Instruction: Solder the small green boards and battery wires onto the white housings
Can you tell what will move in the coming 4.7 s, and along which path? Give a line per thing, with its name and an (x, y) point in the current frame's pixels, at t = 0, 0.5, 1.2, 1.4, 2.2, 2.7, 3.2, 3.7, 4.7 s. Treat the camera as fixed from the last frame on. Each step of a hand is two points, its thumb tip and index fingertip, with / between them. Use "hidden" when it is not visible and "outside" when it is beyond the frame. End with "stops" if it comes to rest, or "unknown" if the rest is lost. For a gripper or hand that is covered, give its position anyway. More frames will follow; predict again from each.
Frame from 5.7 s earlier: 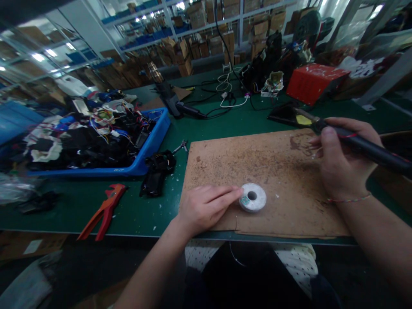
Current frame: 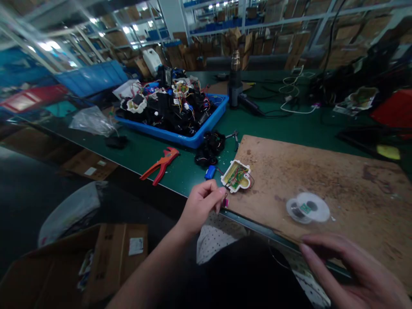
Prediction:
white housing with wired blue battery: (236, 176) (226, 174) (231, 188) (229, 186) (240, 191) (243, 191) (248, 189) stops
left hand: (226, 186)/(216, 204) (217, 181)/(213, 186) (211, 168)/(205, 167) (206, 167)/(201, 166) (230, 171)/(217, 154) (237, 187)/(239, 174) (244, 184)/(247, 179) (243, 181)/(244, 178) (240, 188)/(246, 178)
right hand: (298, 251)/(295, 237) (234, 180)/(242, 179) (245, 191)/(238, 182) (232, 192)/(232, 188) (242, 185)/(236, 181) (244, 182)/(239, 177) (244, 184)/(241, 185) (246, 183)/(243, 188) (244, 186)/(239, 183)

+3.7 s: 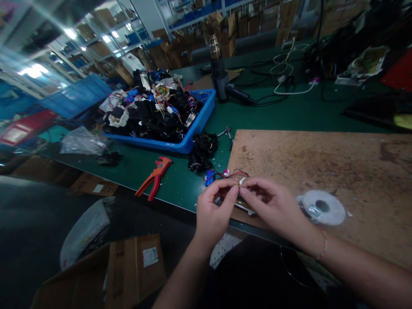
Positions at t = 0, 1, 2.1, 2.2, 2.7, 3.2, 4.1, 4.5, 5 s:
orange wire stripper: (156, 174) (156, 174) (156, 174) (156, 174) (156, 174) (167, 184) (203, 220) (209, 224) (210, 224)
white housing with wired blue battery: (243, 196) (242, 195) (242, 188) (242, 188) (238, 193) (237, 194) (235, 194) (237, 188) (238, 188)
left hand: (237, 187)/(238, 183) (235, 196)/(239, 184) (236, 195)/(240, 193) (236, 195)/(239, 194) (218, 180)/(221, 185) unknown
right hand: (239, 191)/(238, 194) (238, 193)/(233, 189) (241, 195)/(235, 194) (241, 195)/(235, 194) (239, 194)/(238, 198) (238, 193)/(237, 193) (237, 196)/(234, 197) (236, 200)/(231, 198) (240, 201)/(233, 198)

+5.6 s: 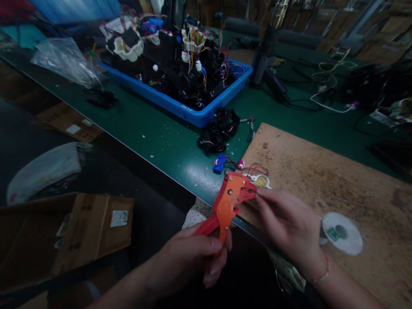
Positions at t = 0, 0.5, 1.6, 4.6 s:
orange wire stripper: (224, 215) (215, 207) (173, 151) (173, 151)
white housing with wired blue battery: (259, 186) (252, 192) (259, 196) (281, 196)
left hand: (220, 244)/(230, 248) (220, 256)/(234, 237) (223, 189)/(205, 169) (271, 191)/(273, 191)
right hand: (258, 199)/(254, 195) (260, 190)/(258, 196) unknown

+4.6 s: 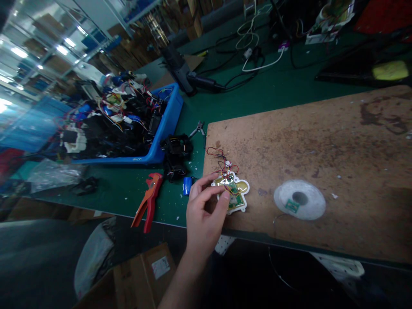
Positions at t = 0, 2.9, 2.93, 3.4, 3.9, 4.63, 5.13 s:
white housing with wired blue battery: (232, 194) (232, 192) (232, 192) (238, 200) (238, 212) (249, 233) (254, 227)
left hand: (226, 192)/(229, 190) (235, 179)/(238, 180) (236, 181)/(239, 182) (243, 196)/(247, 199) (262, 213)/(262, 220) (275, 226)/(279, 238) (276, 218)/(278, 229)

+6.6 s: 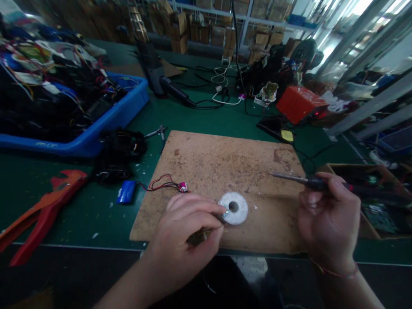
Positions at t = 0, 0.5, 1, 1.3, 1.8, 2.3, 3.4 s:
black and red soldering iron: (319, 184) (293, 212) (275, 217) (266, 217) (261, 216) stops
white housing with wired blue battery: (197, 235) (198, 229) stops
left hand: (216, 222)/(221, 233) (216, 221)/(218, 228) stops
right hand: (330, 179)/(318, 179) (312, 199)/(304, 209) (292, 203)/(289, 214) (280, 202)/(281, 212) (277, 202)/(278, 212) (276, 204)/(278, 213) (278, 209)/(281, 218)

